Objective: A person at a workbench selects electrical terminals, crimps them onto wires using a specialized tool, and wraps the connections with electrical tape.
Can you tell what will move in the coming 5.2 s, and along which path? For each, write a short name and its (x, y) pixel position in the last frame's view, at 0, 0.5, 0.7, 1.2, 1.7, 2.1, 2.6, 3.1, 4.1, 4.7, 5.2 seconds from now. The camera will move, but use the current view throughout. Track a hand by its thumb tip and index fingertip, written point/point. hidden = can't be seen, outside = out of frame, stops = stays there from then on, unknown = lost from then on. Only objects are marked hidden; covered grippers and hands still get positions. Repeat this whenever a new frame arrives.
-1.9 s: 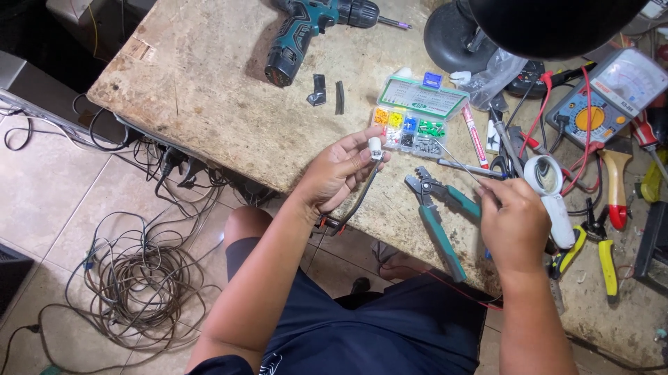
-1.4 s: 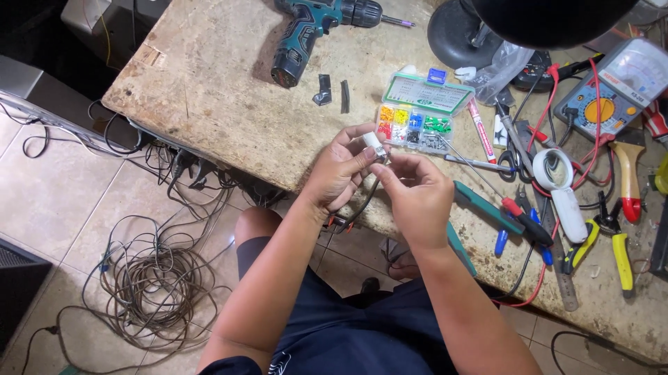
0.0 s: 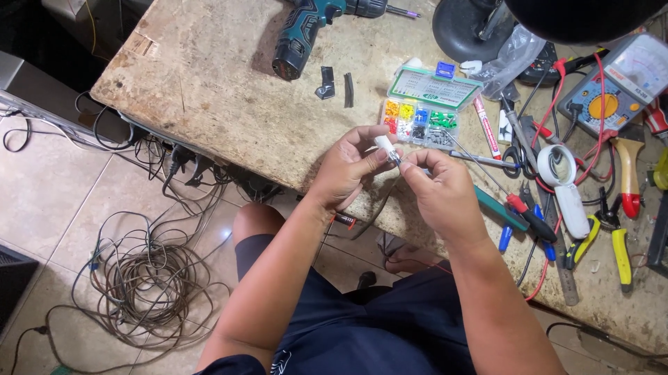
long screwdriver with red and black handle: (503, 191) (503, 191) (503, 191) (503, 191) (503, 191) (503, 191) (503, 191) (503, 191) (474, 202) (462, 200) (462, 200)
grey-sleeved cable with white connector: (398, 177) (398, 178) (397, 178) (393, 174) (387, 175) (388, 174) (385, 175) (386, 175) (371, 184) stops
left hand: (387, 149)/(386, 127) (389, 150)/(386, 129) (390, 152)/(388, 133) (384, 148)/(378, 132) (385, 147)/(379, 128) (384, 144)/(379, 120) (381, 141)/(380, 119) (389, 146)/(389, 124) (380, 167)/(389, 135) (373, 167)/(386, 133) (373, 166)/(385, 133)
right hand: (404, 169)/(404, 172) (402, 171)/(403, 174) (401, 168)/(400, 171) (400, 155)/(401, 156) (397, 153)/(397, 154) (391, 157)/(398, 156) (393, 157)/(395, 156) (397, 156)/(396, 156) (489, 219)/(490, 205) (473, 213)/(475, 201) (472, 215)/(474, 202)

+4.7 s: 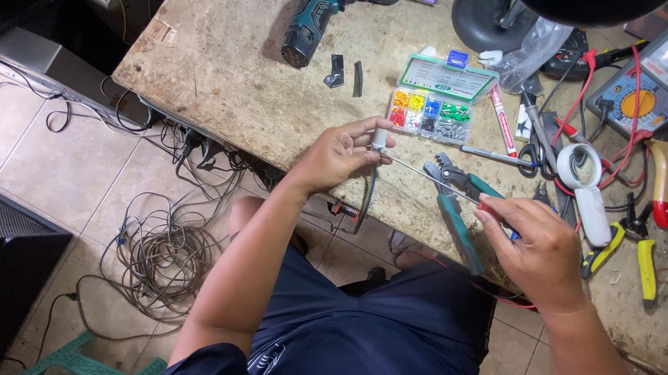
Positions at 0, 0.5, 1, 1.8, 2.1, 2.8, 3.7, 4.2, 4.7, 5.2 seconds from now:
right hand: (480, 213)/(482, 201) (478, 215)/(481, 201) (482, 210)/(484, 198) (505, 210)/(500, 198) (500, 208)/(498, 196) (492, 211)/(486, 211) (490, 208)/(467, 193) (476, 238)/(477, 205) (501, 212)/(468, 192) (487, 219)/(476, 204)

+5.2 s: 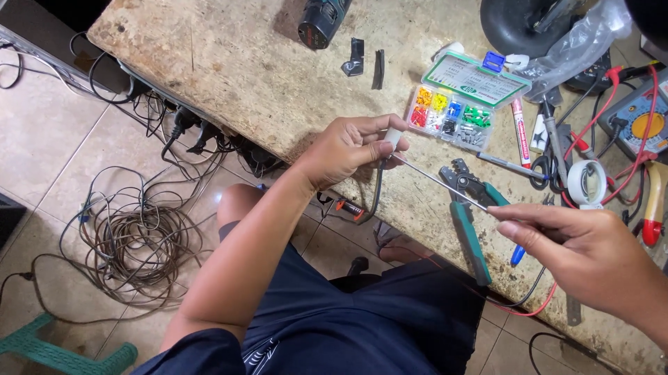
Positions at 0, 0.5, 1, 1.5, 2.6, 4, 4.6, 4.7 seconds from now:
long screwdriver with red and black handle: (484, 209) (489, 205) (488, 203) (486, 195) (557, 204) stops
grey-sleeved cable with white connector: (379, 176) (378, 172) (381, 172) (381, 164) (400, 212) (368, 129) (341, 129) (347, 129)
left hand: (395, 149)/(408, 126) (393, 145)/(408, 126) (395, 143)/(410, 125) (394, 135)/(408, 115) (403, 187)/(405, 145) (334, 85)/(327, 55) (288, 79)/(295, 74) (304, 84)/(313, 77)
right hand: (507, 234)/(494, 217) (521, 224)/(493, 204) (504, 226)/(493, 203) (503, 221)/(494, 199) (401, 209)/(393, 209) (423, 232)/(404, 221) (396, 214)/(386, 203) (399, 210)/(389, 198)

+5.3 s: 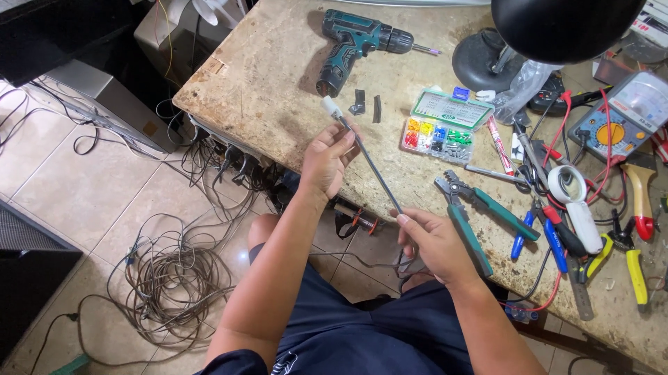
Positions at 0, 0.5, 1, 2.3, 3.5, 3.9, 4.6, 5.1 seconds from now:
grey-sleeved cable with white connector: (361, 147) (360, 146) (356, 154) (346, 153) (367, 143) (365, 141) (363, 141) (360, 144)
narrow black strip of sleeving: (377, 108) (377, 108) (377, 108) (376, 120) (370, 104) (373, 118) (367, 122) (366, 123)
left hand: (354, 133)/(349, 123) (352, 131)/(347, 118) (355, 137)/(353, 123) (345, 139)/(344, 125) (366, 129)/(364, 120) (365, 128)/(367, 120) (360, 127)/(363, 120) (365, 127)/(362, 114)
right hand: (403, 217)/(393, 211) (405, 226)/(397, 220) (391, 153)/(389, 142) (376, 124)/(379, 123) (376, 115)/(375, 109) (380, 114)/(375, 108) (375, 119)/(369, 116) (372, 124)/(369, 120)

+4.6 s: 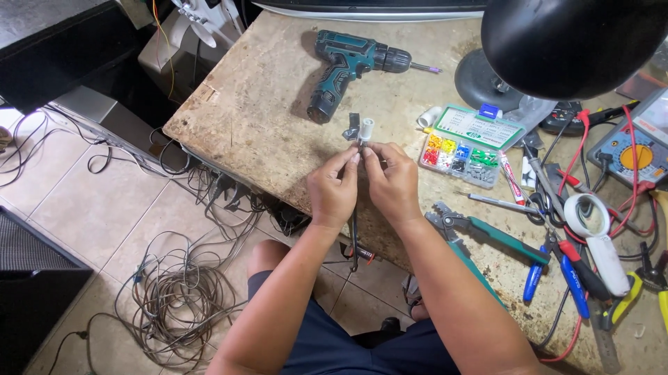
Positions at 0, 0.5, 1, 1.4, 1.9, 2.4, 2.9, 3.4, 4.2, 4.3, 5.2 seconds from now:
grey-sleeved cable with white connector: (357, 172) (353, 175) (352, 174) (352, 178) (357, 176) (362, 167) (365, 160) (366, 162) (378, 182) (375, 182) (364, 187)
narrow black strip of sleeving: (361, 152) (360, 153) (357, 159) (357, 162) (362, 165) (365, 157) (369, 153) (370, 157) (394, 180) (389, 179) (379, 184)
left hand: (354, 157)/(357, 149) (359, 156)/(356, 143) (356, 154)/(354, 148) (354, 156)/(355, 150) (357, 160)/(360, 154) (365, 173)/(363, 145) (361, 171)/(364, 148) (366, 176)/(366, 156) (377, 187)/(378, 184) (374, 187)/(376, 185) (361, 193)/(365, 166)
right hand: (369, 149)/(363, 145) (366, 154)/(363, 149) (363, 154)/(363, 146) (362, 150)/(364, 150) (367, 152)/(366, 155) (371, 143)/(372, 146) (383, 135)/(381, 140) (385, 136)/(384, 143) (386, 187)/(381, 179) stops

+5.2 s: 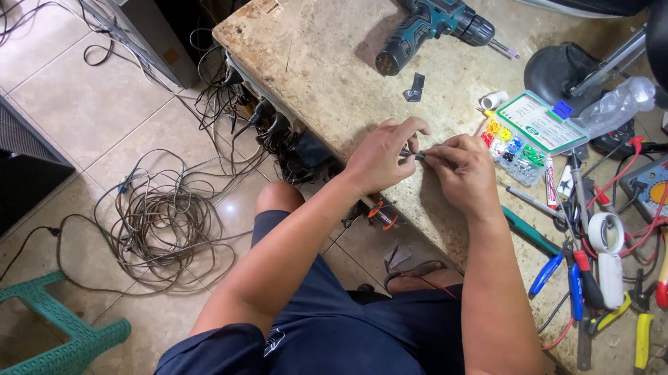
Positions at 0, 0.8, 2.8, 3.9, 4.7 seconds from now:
roll of black electrical tape: hidden outside hidden (370, 261) (372, 258)
left hand: (409, 160)/(426, 133) (394, 151)/(398, 129) (272, 246)/(269, 241) (388, 306)/(387, 227) (382, 272)/(387, 244)
right hand: (430, 157)/(428, 152) (418, 153)/(403, 156) unknown

